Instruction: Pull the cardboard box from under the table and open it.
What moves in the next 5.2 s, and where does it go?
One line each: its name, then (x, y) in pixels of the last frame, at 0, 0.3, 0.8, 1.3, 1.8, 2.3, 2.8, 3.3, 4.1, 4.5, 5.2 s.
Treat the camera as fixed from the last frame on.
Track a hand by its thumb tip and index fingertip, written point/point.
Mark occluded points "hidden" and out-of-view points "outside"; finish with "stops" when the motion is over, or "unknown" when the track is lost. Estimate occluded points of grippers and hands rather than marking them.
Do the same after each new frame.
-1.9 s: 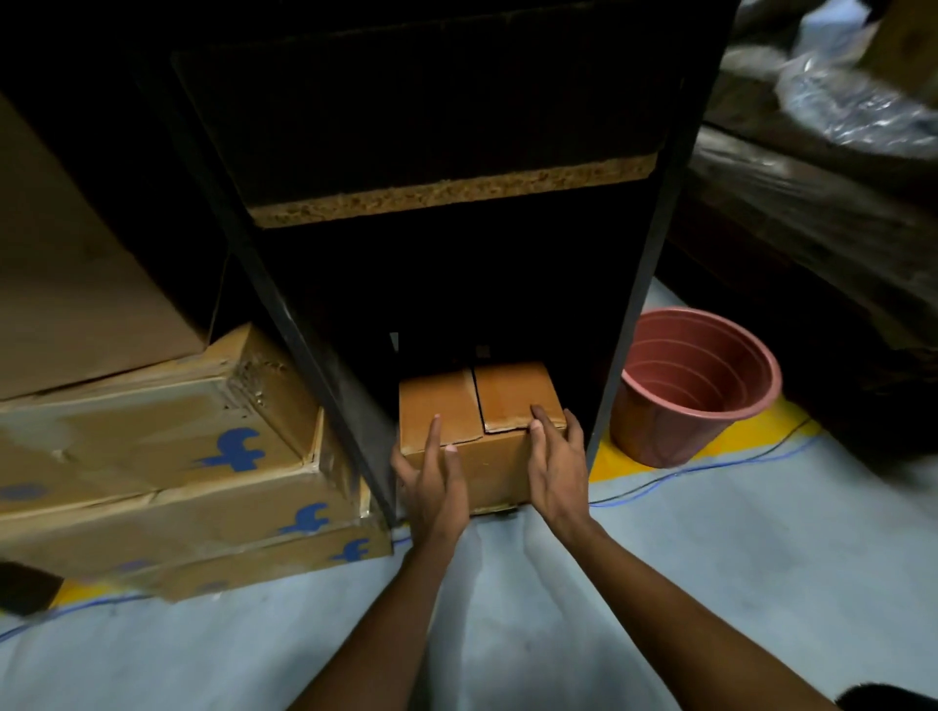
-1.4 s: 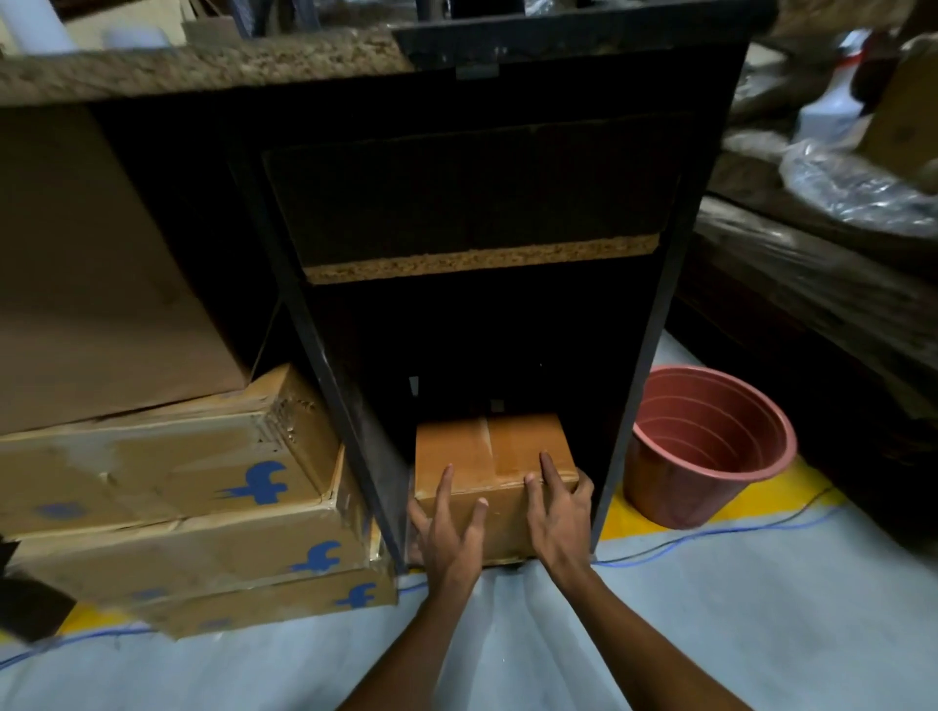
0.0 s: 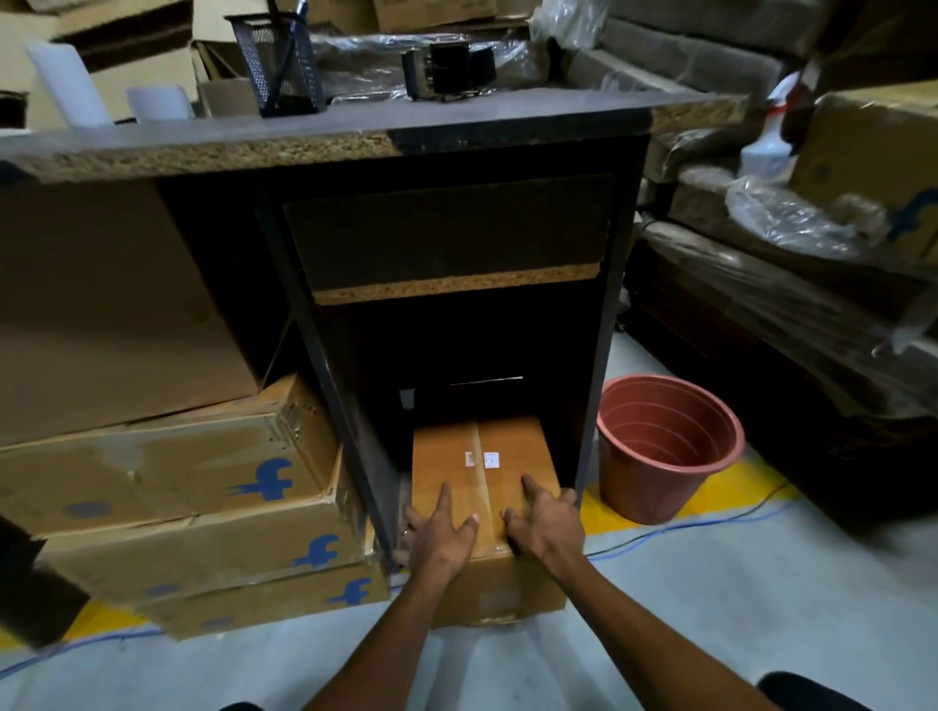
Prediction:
brown cardboard box: (487, 513) (490, 532) (490, 530) (485, 527) (494, 540) (503, 579) (516, 694) outside outside outside outside
left hand: (479, 516)/(445, 482) (484, 588)/(447, 539) (482, 529)/(449, 504) (486, 583)/(455, 540) (486, 584)/(453, 541) (489, 609)/(455, 561) outside/(450, 677) outside outside/(466, 677) outside/(411, 657) outside/(393, 700)
right hand: (506, 511)/(530, 478) (527, 588)/(545, 529) (517, 521)/(542, 495) (526, 555)/(542, 509) (528, 560)/(541, 514) (537, 606)/(559, 557) outside/(578, 658) outside/(574, 688) outside/(530, 660) outside/(577, 647) outside/(625, 655)

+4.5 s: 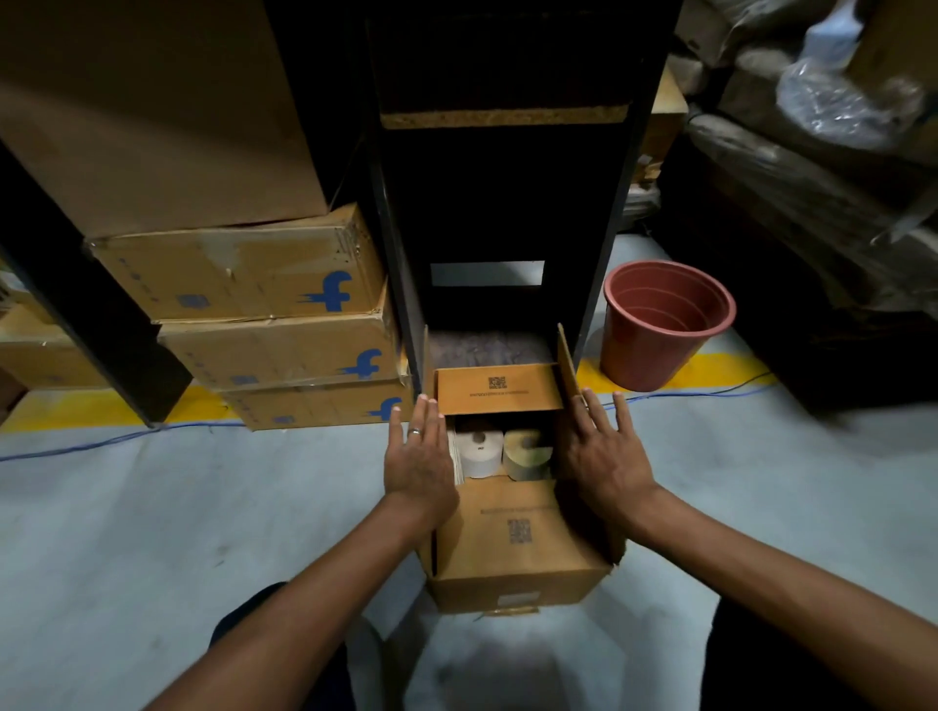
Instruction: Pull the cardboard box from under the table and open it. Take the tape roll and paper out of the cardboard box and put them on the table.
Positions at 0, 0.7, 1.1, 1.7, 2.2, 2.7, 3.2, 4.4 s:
brown cardboard box: (513, 491) (510, 485) (509, 487) (510, 486) (512, 497) (507, 496) (513, 504) (508, 466)
left hand: (449, 461)/(442, 406) (434, 484)/(424, 447) (457, 479)/(435, 445) (465, 455)/(469, 490) (496, 595)/(502, 566) (497, 599)/(499, 575) (487, 504)/(484, 480) (462, 478)/(434, 432)
right hand: (566, 454)/(563, 415) (587, 469)/(598, 443) (569, 433)/(577, 455) (554, 450)/(538, 462) (543, 600)/(531, 574) (540, 605)/(545, 557) (534, 607)/(538, 572) (483, 418)/(494, 355)

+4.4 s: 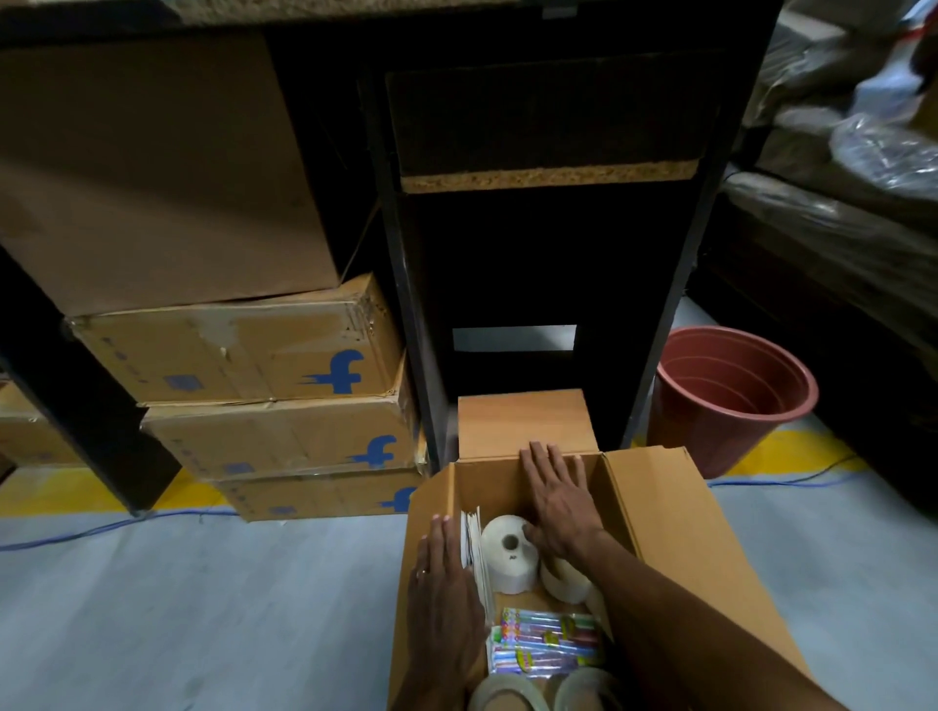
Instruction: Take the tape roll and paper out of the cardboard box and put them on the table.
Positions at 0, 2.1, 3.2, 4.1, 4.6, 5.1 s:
brown cardboard box: (550, 586) (555, 623) stops
white label roll: (510, 553) (510, 553) (518, 547) (511, 538) (517, 505) (506, 440)
yellow-topped label roll: (566, 578) (566, 578) (562, 561) (561, 545) (583, 511) (670, 405)
left hand: (494, 609)/(458, 543) outside/(525, 660) (528, 582)/(506, 504) (526, 567)/(495, 508) (548, 542)/(499, 475) (571, 497)/(469, 405)
right hand: (518, 524)/(530, 445) (575, 709)/(586, 681) (569, 590)/(563, 521) (573, 559)/(565, 500) (586, 544)/(587, 467) (655, 522)/(672, 365)

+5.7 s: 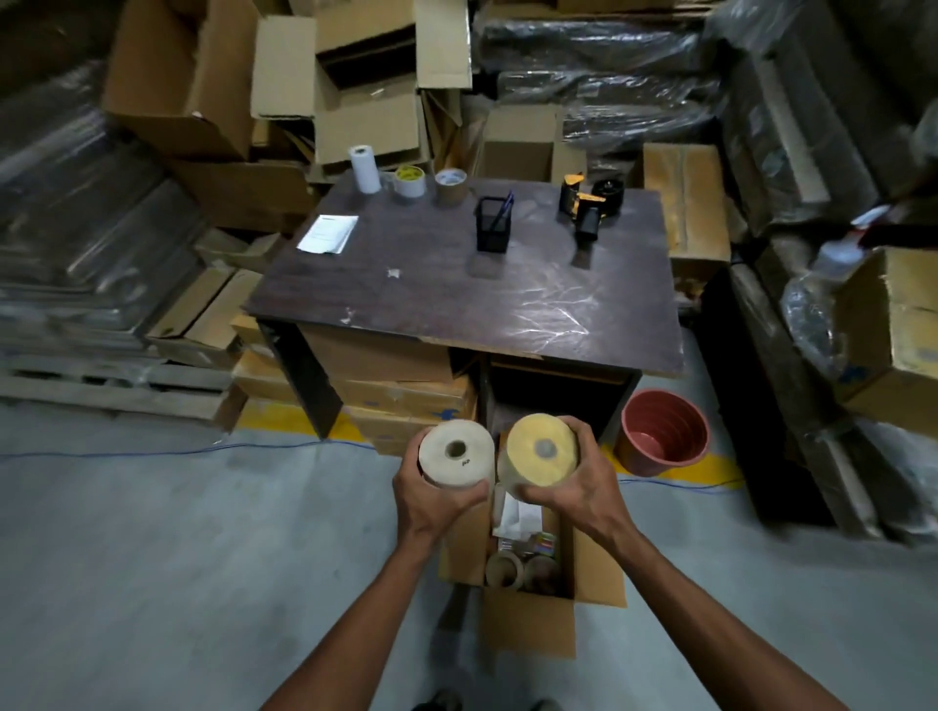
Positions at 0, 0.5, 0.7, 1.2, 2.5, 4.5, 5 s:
white label roll: (456, 454) (388, 344) (365, 303) (353, 280) (354, 290) stops
yellow-topped label roll: (539, 452) (464, 352) (435, 314) (403, 280) (405, 297) stops
left hand: (487, 483)/(441, 430) (401, 362)/(367, 318) (376, 315)/(346, 275) (358, 276)/(338, 255) (357, 314)/(332, 295) (523, 579)/(518, 564) (519, 585)/(507, 545)
right hand: (516, 492)/(553, 420) (438, 379)/(473, 323) (407, 332)/(443, 284) (377, 289)/(407, 253) (395, 321)/(439, 286) (542, 576)/(544, 570) (534, 567)/(543, 550)

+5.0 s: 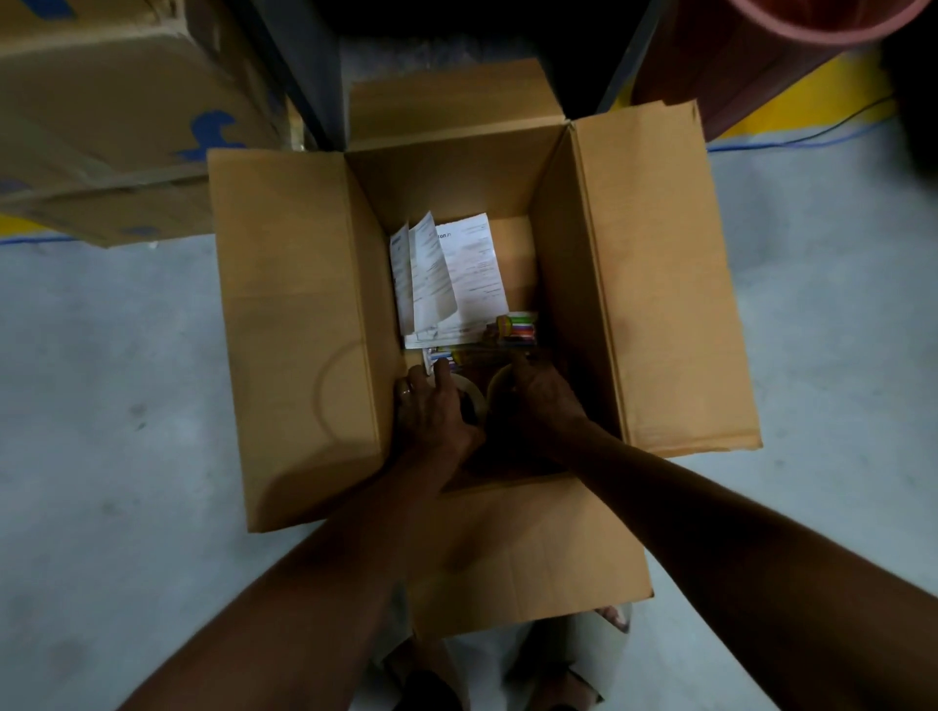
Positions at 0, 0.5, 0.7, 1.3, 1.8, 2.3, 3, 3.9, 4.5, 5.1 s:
clear tape roll: (456, 406) (457, 406) (457, 401) (452, 355) (289, 315) hidden hidden hidden hidden hidden
clear tape roll with white core: (516, 394) (513, 395) (513, 383) (524, 299) (657, 168) hidden hidden hidden hidden hidden
left hand: (481, 436)/(439, 362) (464, 439)/(444, 363) (469, 434)/(441, 361) (517, 409)/(432, 291) (562, 566)/(199, 89) unknown
right hand: (507, 390)/(519, 350) (534, 337)/(491, 346) (531, 370)/(533, 334) (513, 372)/(526, 210) (583, 426)/outside unknown

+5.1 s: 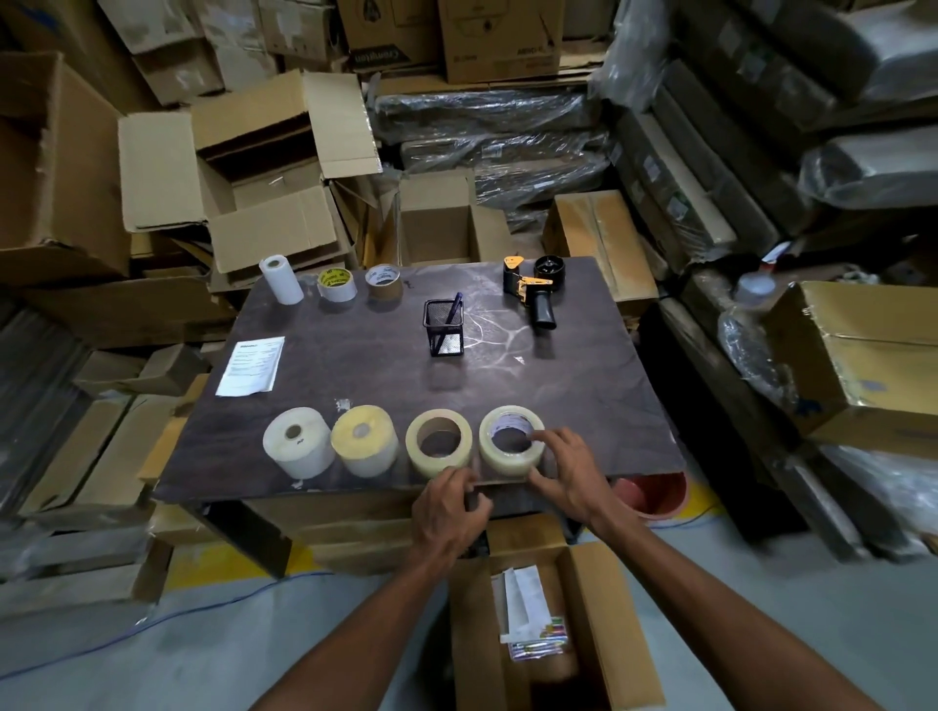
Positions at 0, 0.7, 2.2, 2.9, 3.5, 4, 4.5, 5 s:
stack of white printed papers: (522, 603) (522, 603) (516, 603) (514, 605) (517, 598) (537, 615) (548, 639) (591, 600)
left hand: (482, 499)/(479, 491) (574, 687)/(573, 672) (524, 617)/(498, 604) (519, 634)/(511, 625) (523, 619)/(502, 618) (528, 611)/(528, 606) (538, 654)/(531, 635) (579, 606)/(569, 583)
right hand: (529, 472)/(529, 440) (645, 691)/(637, 678) (528, 598)/(535, 581) (518, 585)/(533, 591) (525, 610)/(528, 598) (541, 616)/(538, 603) (565, 636)/(552, 629) (621, 620)/(593, 587)

